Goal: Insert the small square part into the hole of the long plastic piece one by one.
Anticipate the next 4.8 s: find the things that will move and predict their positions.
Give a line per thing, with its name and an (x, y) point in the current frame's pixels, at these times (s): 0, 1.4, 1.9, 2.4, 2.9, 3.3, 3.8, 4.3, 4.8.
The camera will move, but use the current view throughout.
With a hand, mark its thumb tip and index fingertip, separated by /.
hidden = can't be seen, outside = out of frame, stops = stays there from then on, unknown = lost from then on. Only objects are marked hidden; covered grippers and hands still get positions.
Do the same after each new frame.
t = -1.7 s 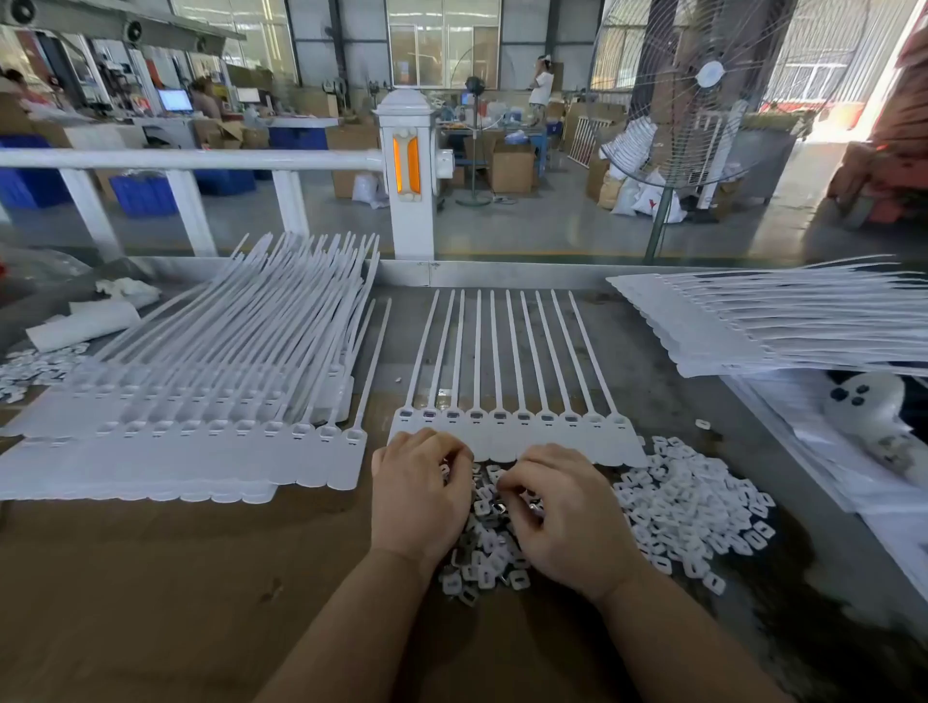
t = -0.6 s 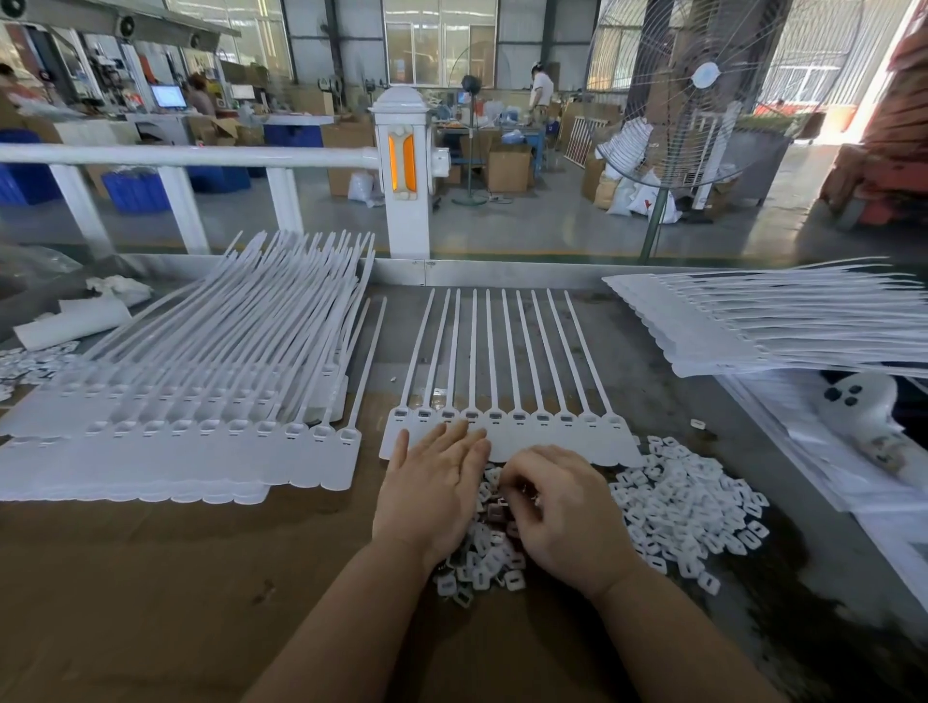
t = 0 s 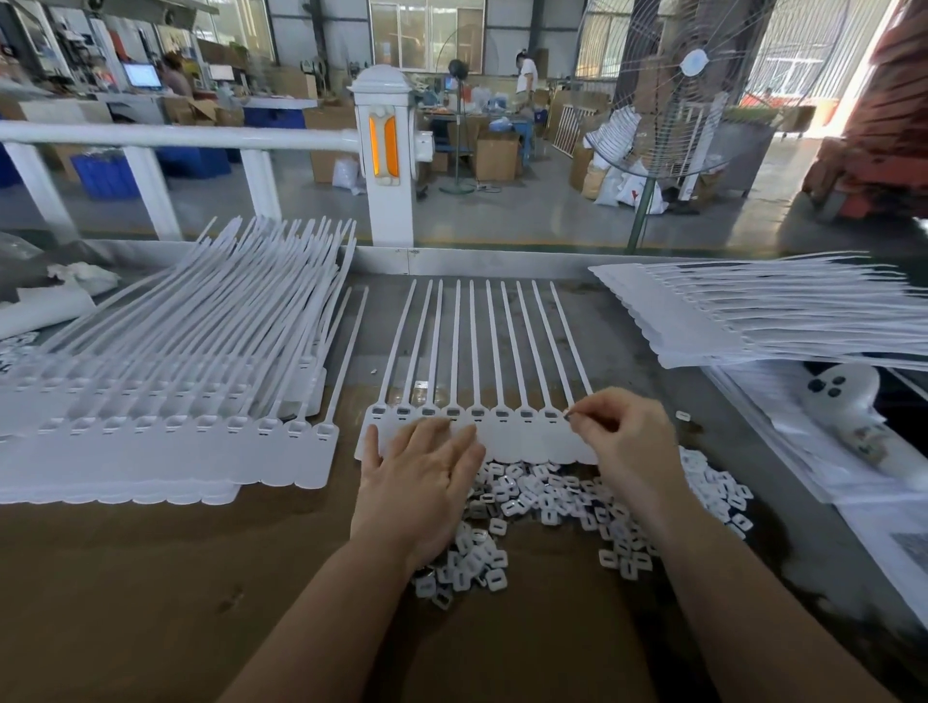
small square metal insert: (567, 415) (548, 422) stops
small square metal insert: hidden hidden hidden hidden (529, 515) (530, 511) (580, 422) stops
left hand: (476, 442)/(475, 407) (472, 441)/(475, 422) stops
right hand: (573, 411)/(566, 411) (531, 478)/(517, 479) (530, 487)/(515, 484) (534, 486)/(510, 490) (521, 518)/(509, 503) (521, 503)/(519, 504) (586, 417)/(580, 421) (580, 407)/(570, 416) (585, 405)/(573, 410)

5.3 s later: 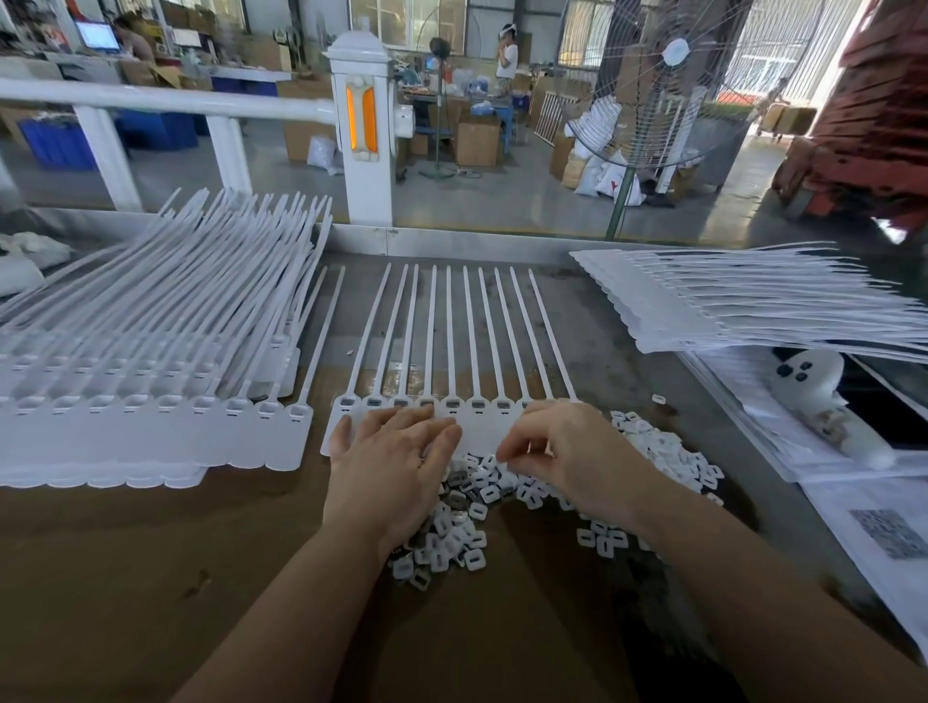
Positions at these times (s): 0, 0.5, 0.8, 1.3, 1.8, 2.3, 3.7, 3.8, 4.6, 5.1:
small square metal insert: hidden hidden (450, 492) (594, 395) (576, 404) hidden (573, 404) stops
left hand: (453, 423)/(457, 409) (449, 425)/(458, 412) (450, 426)/(457, 413) (449, 422)/(454, 408) (450, 423)/(456, 409) (451, 424)/(455, 407) (416, 410)/(431, 402) (425, 429)/(440, 417) (443, 434)/(445, 435) (401, 408)/(413, 392)
right hand: (501, 459)/(488, 458) (439, 485)/(431, 478) (448, 478)/(447, 484) (595, 393)/(592, 388) (583, 391)/(579, 395) (593, 398)/(573, 400) (476, 424)/(460, 416) (479, 430)/(463, 425) (467, 444)/(455, 435) (466, 434)/(459, 428)

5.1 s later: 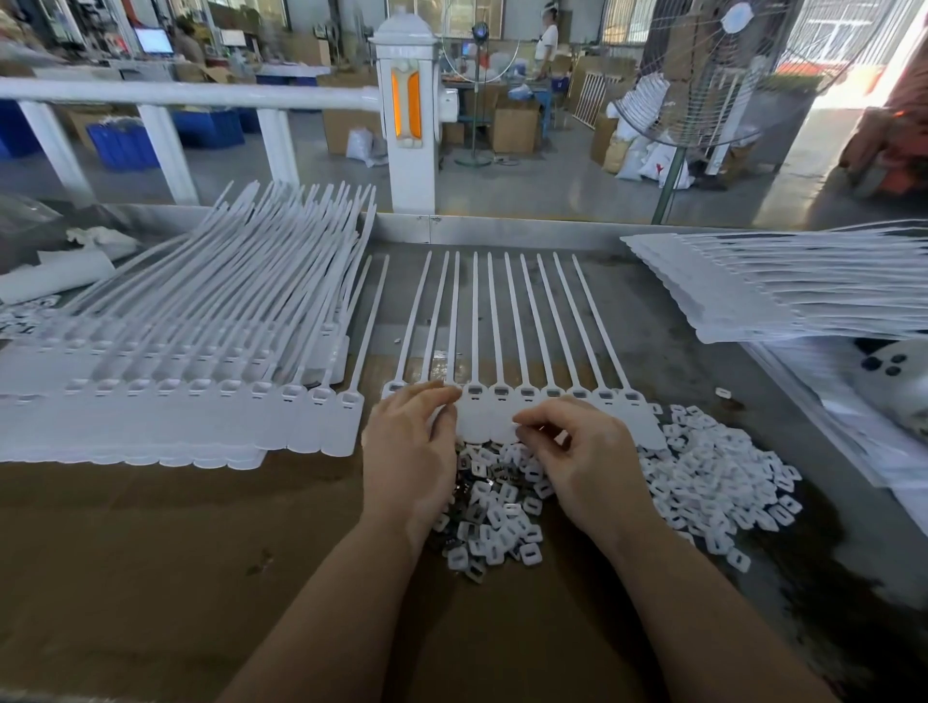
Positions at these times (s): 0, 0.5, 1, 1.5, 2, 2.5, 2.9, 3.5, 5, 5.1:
small square metal insert: hidden (493, 417) (463, 399) (414, 380) (410, 390) (411, 389) (410, 389) (410, 388) hidden hidden
left hand: (451, 397)/(463, 381) (492, 417)/(500, 403) (464, 401)/(470, 391) (406, 375)/(419, 374) (406, 383)/(411, 379) (399, 379)/(409, 374) (405, 375)/(411, 376) (404, 376)/(410, 380) (382, 395)/(419, 386) (381, 401)/(416, 384)
right hand: (518, 425)/(511, 418) (498, 424)/(493, 422) (490, 424)/(482, 406) (510, 431)/(501, 420) stops

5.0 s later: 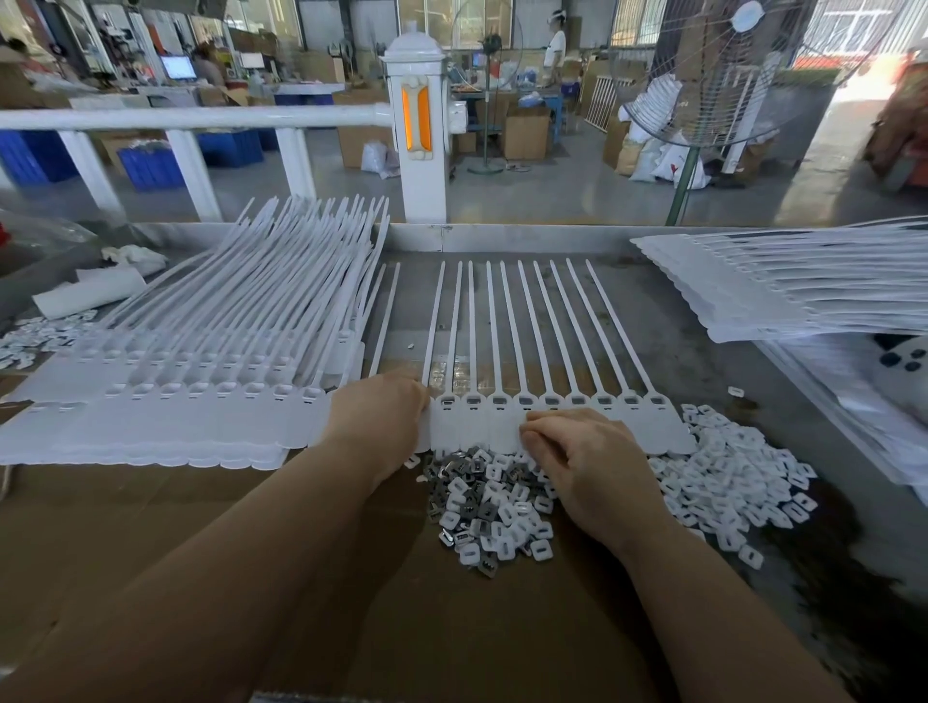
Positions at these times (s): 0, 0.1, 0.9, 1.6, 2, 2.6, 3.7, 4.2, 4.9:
small white square plastic part: (412, 461) (412, 461) (412, 461) (433, 418) (460, 445) hidden hidden hidden hidden
small square metal insert: hidden hidden hidden hidden hidden (486, 441) (452, 376) (445, 388) (449, 395)
left hand: (397, 399)/(432, 389) (396, 404)/(430, 388) (418, 447)/(428, 442) (432, 407)/(441, 412) (458, 435)/(467, 437) (485, 442)/(500, 436) (449, 373)/(453, 373) (444, 382)/(450, 382) (443, 383)/(455, 384)
right hand: (525, 431)/(516, 419) (525, 429)/(516, 419) (525, 431)/(516, 421) (522, 431)/(514, 423) (523, 430)/(514, 420) (538, 430)/(527, 429) (539, 435)/(529, 431) (536, 439)/(528, 434) (534, 441)/(527, 439)

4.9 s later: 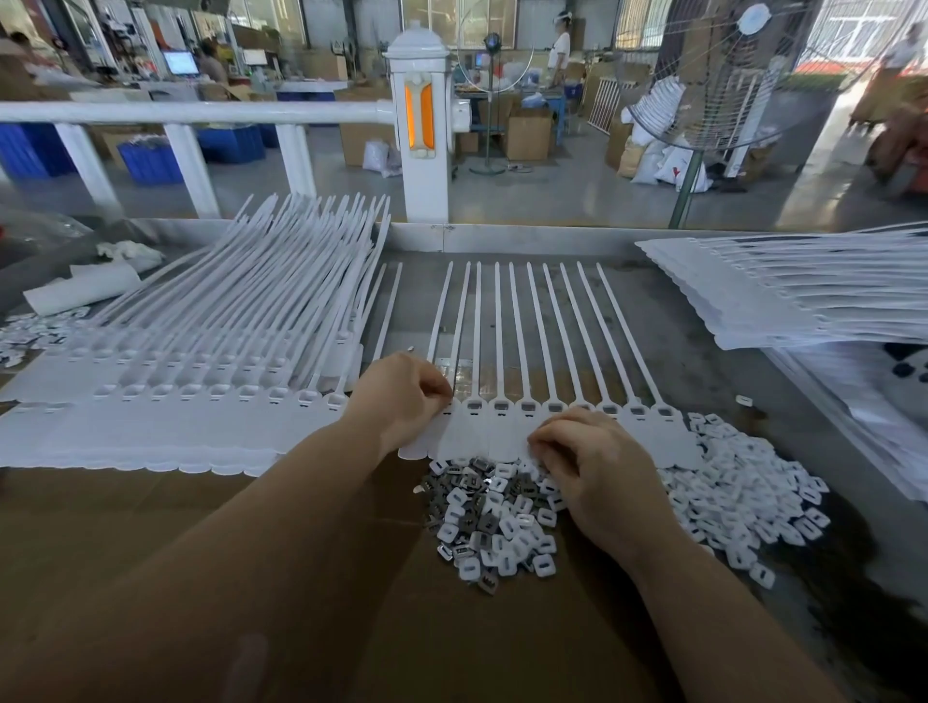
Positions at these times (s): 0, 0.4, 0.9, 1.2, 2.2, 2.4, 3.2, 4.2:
small square metal insert: hidden hidden hidden (514, 471) (481, 403) (479, 404) (477, 404) hidden
left hand: (443, 388)/(455, 388) (433, 404)/(461, 389) (458, 417)/(480, 417) (524, 466)/(522, 463) (476, 393)/(482, 392) (473, 389)/(477, 390) (467, 381)/(473, 385) (467, 396)/(480, 393)
right hand: (537, 449)/(529, 447) (540, 445)/(530, 446) (543, 438)/(535, 441) (543, 441)/(532, 438) (539, 440)/(530, 436) (539, 441)/(530, 437) (540, 444)/(529, 439) (574, 411)/(542, 407)

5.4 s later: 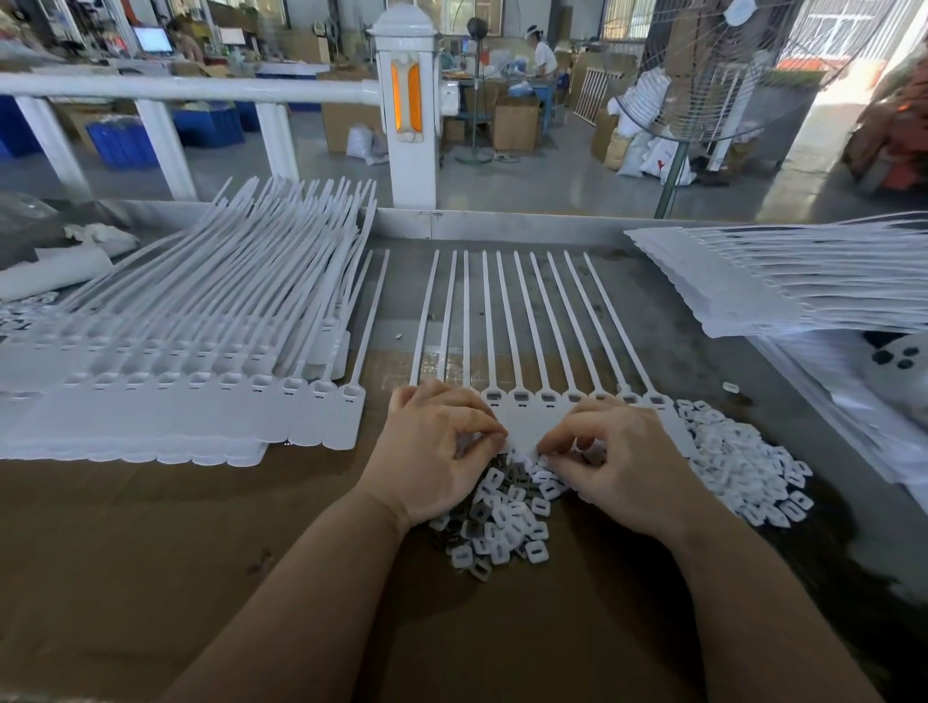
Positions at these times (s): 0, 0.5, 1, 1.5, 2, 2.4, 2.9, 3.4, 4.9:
small square metal insert: (542, 455) (556, 408) (487, 389) (490, 396) stops
small square metal insert: hidden hidden hidden hidden hidden hidden hidden (540, 454) (536, 423)
left hand: (506, 426)/(513, 428) (491, 414)/(501, 409) (484, 405)/(496, 399) stops
right hand: (538, 455)/(527, 455) (556, 407)/(547, 408) (488, 382)/(483, 380) (502, 383)/(488, 388) (494, 398)/(479, 387) (533, 390)/(504, 373) (548, 445)/(527, 437) (538, 439)/(528, 444) (531, 418)/(530, 410)

